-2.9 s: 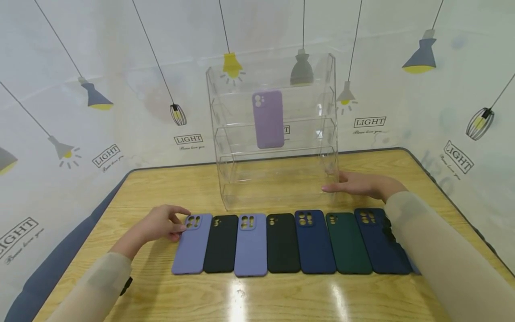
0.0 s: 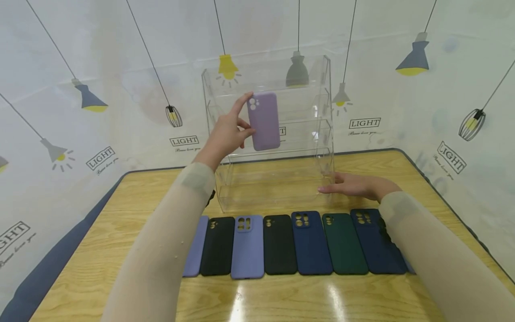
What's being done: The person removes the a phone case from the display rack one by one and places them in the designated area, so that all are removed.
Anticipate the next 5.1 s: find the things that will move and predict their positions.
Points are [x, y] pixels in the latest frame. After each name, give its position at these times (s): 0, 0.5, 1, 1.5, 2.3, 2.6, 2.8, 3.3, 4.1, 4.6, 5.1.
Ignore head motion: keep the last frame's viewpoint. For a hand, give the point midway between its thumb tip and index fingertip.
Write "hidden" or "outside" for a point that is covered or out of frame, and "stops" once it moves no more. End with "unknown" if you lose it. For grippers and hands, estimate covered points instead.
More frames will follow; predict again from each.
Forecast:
pinkish-lilac phone case: [264, 122] [264, 122] [264, 122] [255, 104] [172, 165] [160, 208] [156, 227] [160, 243] [158, 249] stops
left hand: [255, 114] [255, 116] [255, 116] [243, 100] [164, 156] [155, 193] [155, 211] [161, 228] stops

